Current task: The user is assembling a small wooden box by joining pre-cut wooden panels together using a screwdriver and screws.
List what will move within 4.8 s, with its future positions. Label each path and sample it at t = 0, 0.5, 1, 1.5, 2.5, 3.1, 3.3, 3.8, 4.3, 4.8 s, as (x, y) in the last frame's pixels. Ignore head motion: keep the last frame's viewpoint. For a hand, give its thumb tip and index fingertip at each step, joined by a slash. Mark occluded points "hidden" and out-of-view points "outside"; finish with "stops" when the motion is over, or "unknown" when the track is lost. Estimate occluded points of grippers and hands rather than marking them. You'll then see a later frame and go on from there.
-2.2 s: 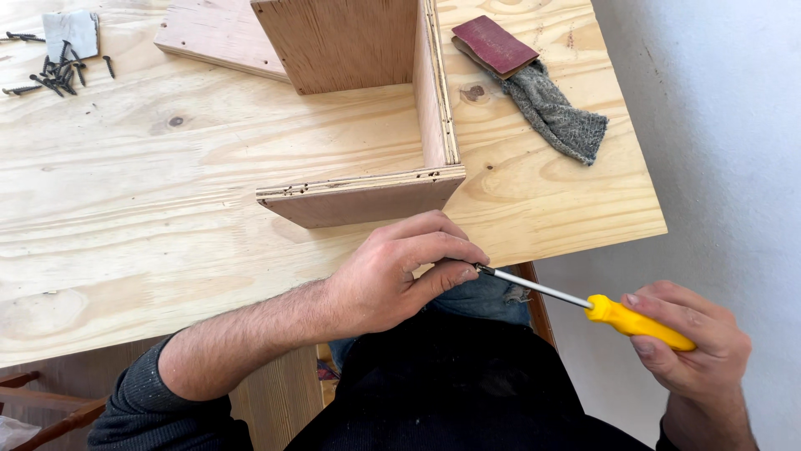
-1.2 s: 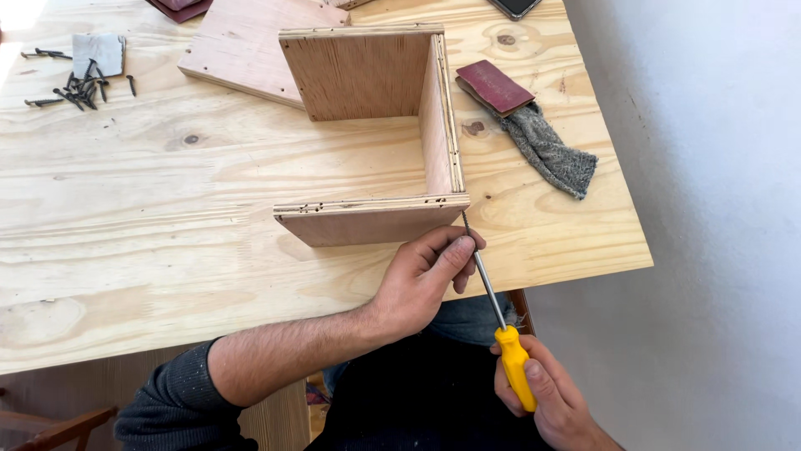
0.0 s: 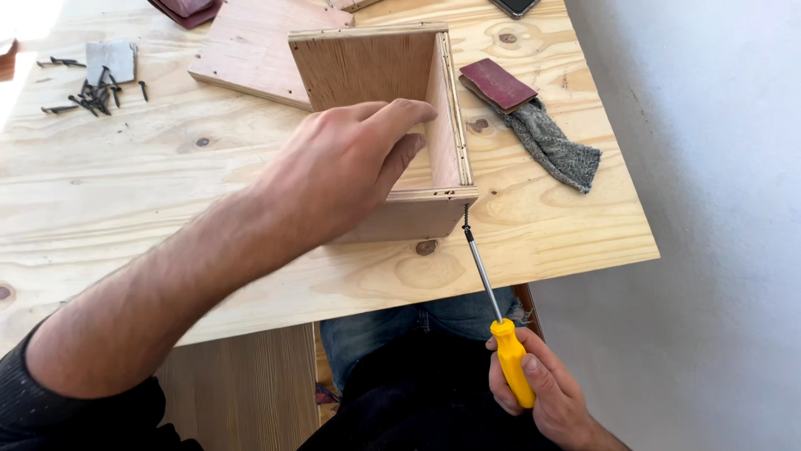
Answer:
yellow-handled screwdriver: (502, 330) (505, 327) (531, 310) (562, 283) (574, 285) (571, 285) (576, 284) (580, 284) (576, 283) (571, 282)
three-sided plywood box: (444, 120) (441, 115) (445, 105) (453, 96) (459, 91) (460, 93) (463, 95) (463, 96) (461, 96) (457, 89)
black screw: (467, 215) (464, 218) (488, 204) (497, 190) (509, 184) (512, 182) (514, 182) (514, 181) stops
left hand: (422, 136)/(429, 108) (464, 240)/(482, 153) (468, 198)/(476, 168) (447, 200)/(484, 151) (470, 169)/(495, 147) (470, 171)/(503, 133) (489, 171)/(502, 140) (483, 165)/(501, 144) (474, 164)/(499, 145) (462, 169)/(499, 144)
right hand: (526, 359)/(487, 350) (531, 356)/(492, 348) (557, 340)/(520, 325) (587, 311)/(568, 285) (583, 318)/(590, 287) (578, 318)/(591, 288) (582, 316)/(593, 284) (593, 322)/(585, 286) (588, 298)/(573, 290) (591, 280)/(548, 288)

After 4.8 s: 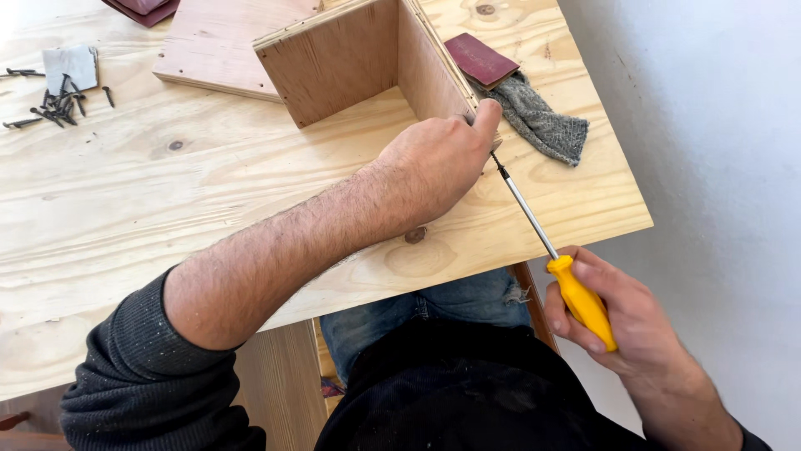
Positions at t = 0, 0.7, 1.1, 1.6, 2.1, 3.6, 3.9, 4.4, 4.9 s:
yellow-handled screwdriver: (558, 264) (552, 259) (552, 258) (557, 257) (560, 241) stops
left hand: (440, 156)/(476, 127) (463, 154)/(476, 132) (456, 150)/(476, 129) (467, 153)/(476, 128) (456, 157)/(476, 134) (442, 151)/(475, 125) (446, 147)/(475, 125) (441, 148)/(471, 128) (462, 140)/(474, 124)
right hand: (578, 261)/(535, 272) (544, 269)/(544, 284) (552, 260)/(536, 275) (569, 241)/(541, 274) (561, 245)/(558, 231) (578, 263)/(568, 258) (568, 256)/(587, 227) (570, 257)/(585, 244) (563, 257)/(578, 244)

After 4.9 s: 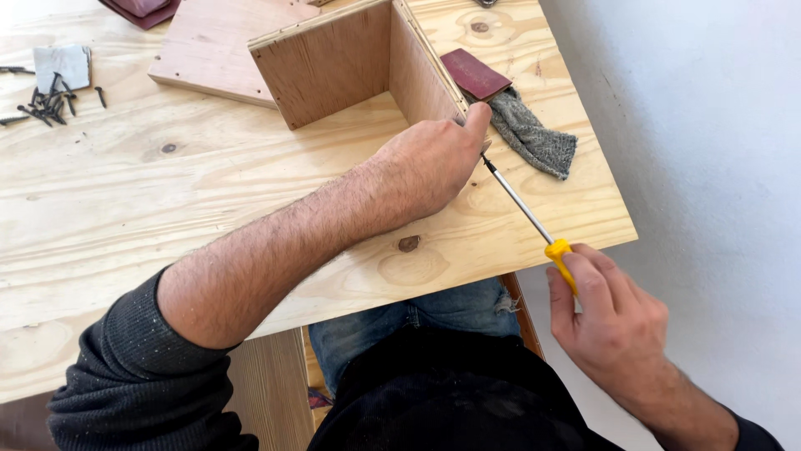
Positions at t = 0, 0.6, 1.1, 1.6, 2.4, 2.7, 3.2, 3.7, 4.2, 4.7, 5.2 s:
yellow-handled screwdriver: (557, 249) (554, 251) (559, 244) (561, 241) (558, 234) (556, 236) (552, 236) (557, 229) (555, 225) stops
left hand: (458, 149)/(470, 134) (445, 151)/(469, 138) (455, 148)/(471, 133) (462, 146)/(470, 133) (452, 139)/(468, 131) (446, 142)/(468, 129) (442, 143)/(467, 131) (441, 142)/(465, 137) (447, 140)/(467, 128) (442, 141)/(466, 124) (460, 132)/(468, 120)
right hand: (556, 266)/(570, 253) (561, 270)/(563, 256) (558, 265)/(585, 246) (556, 273)/(582, 240) (586, 250)/(576, 252) (558, 260)/(581, 236) (565, 257)/(565, 241) (585, 239)/(570, 229) (577, 239)/(562, 226) (581, 236)/(564, 224) (571, 234)/(566, 218)

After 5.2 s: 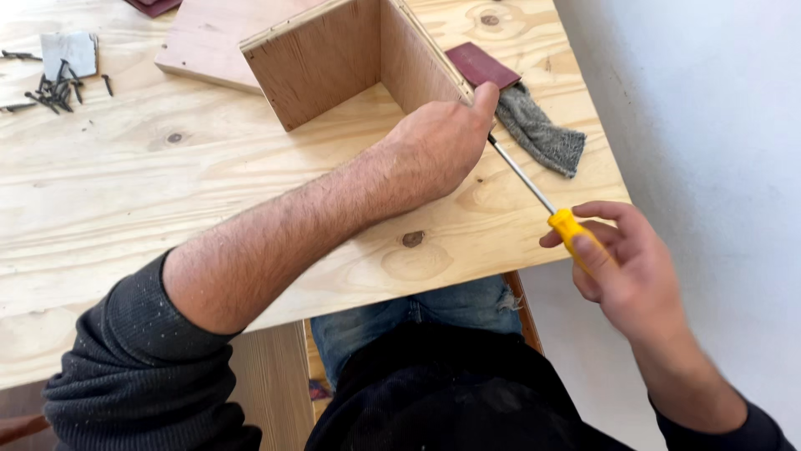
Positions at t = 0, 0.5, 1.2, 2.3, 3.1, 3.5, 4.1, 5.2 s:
yellow-handled screwdriver: (561, 220) (551, 225) (556, 218) (573, 244) (540, 271) (537, 285) stops
black screw: hidden hidden hidden hidden (123, 56) (444, 225) (459, 233) (468, 229)
left hand: (468, 129)/(477, 117) (443, 137)/(473, 120) (442, 135)/(472, 119) unknown
right hand: (579, 235)/(574, 218) (575, 239)/(566, 228) (550, 244)/(562, 217) (591, 259)/(580, 239) (545, 292)/(540, 262) (534, 307)/(542, 275) (538, 302)/(546, 276) (539, 301)/(543, 272)

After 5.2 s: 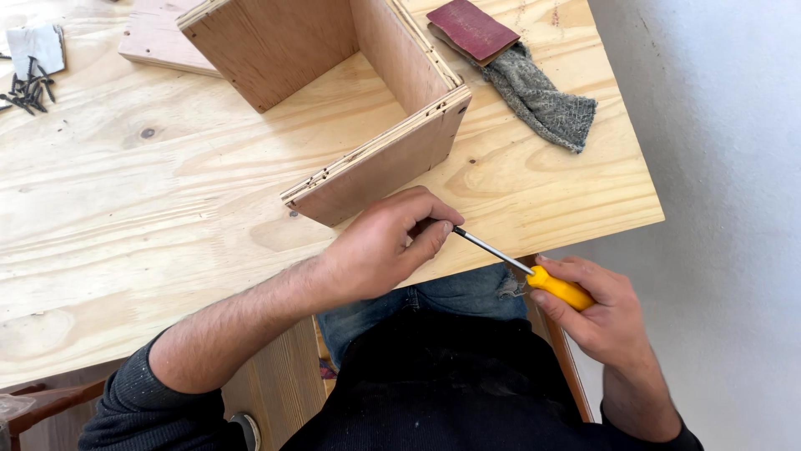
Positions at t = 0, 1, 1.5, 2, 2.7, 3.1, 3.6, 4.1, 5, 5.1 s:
yellow-handled screwdriver: (536, 276) (519, 247) (522, 240) (524, 239) (587, 197) (587, 192) (587, 200) (587, 197) stops
three-sided plywood box: (403, 48) (403, 48) (403, 48) (416, 63) (398, 73) stops
black screw: (451, 227) (456, 145) (458, 140) (462, 145) (491, 141) stops
left hand: (445, 227)/(456, 225) (459, 157)/(480, 169) (294, 211)/(310, 200) (404, 79)/outside (425, 90)/(378, 33) stops
right hand: (535, 298)/(540, 267) (521, 267)/(521, 240) (524, 265)/(530, 240) (519, 266)/(536, 244) (593, 212)/(602, 191) (591, 206)/(600, 184) (590, 226)/(595, 200) (581, 220)/(593, 200) (576, 201)/(595, 186) (580, 202)/(589, 208)

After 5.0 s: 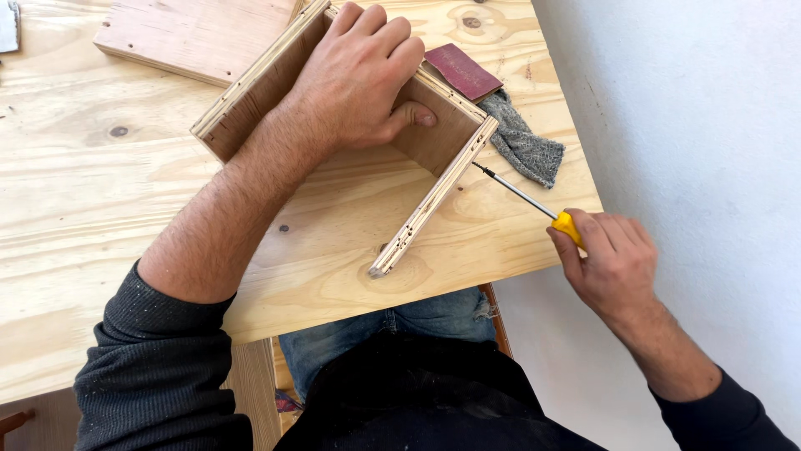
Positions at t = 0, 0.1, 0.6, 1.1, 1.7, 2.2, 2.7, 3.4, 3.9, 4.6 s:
right hand: (553, 229)/(569, 217) (556, 230)/(562, 236) (559, 228)/(560, 240) (550, 229)/(567, 215) (556, 230)/(565, 217) (556, 221)/(572, 204) (550, 222)/(576, 209) (549, 216)/(553, 227) (554, 223)/(565, 230) (559, 210)/(550, 239)

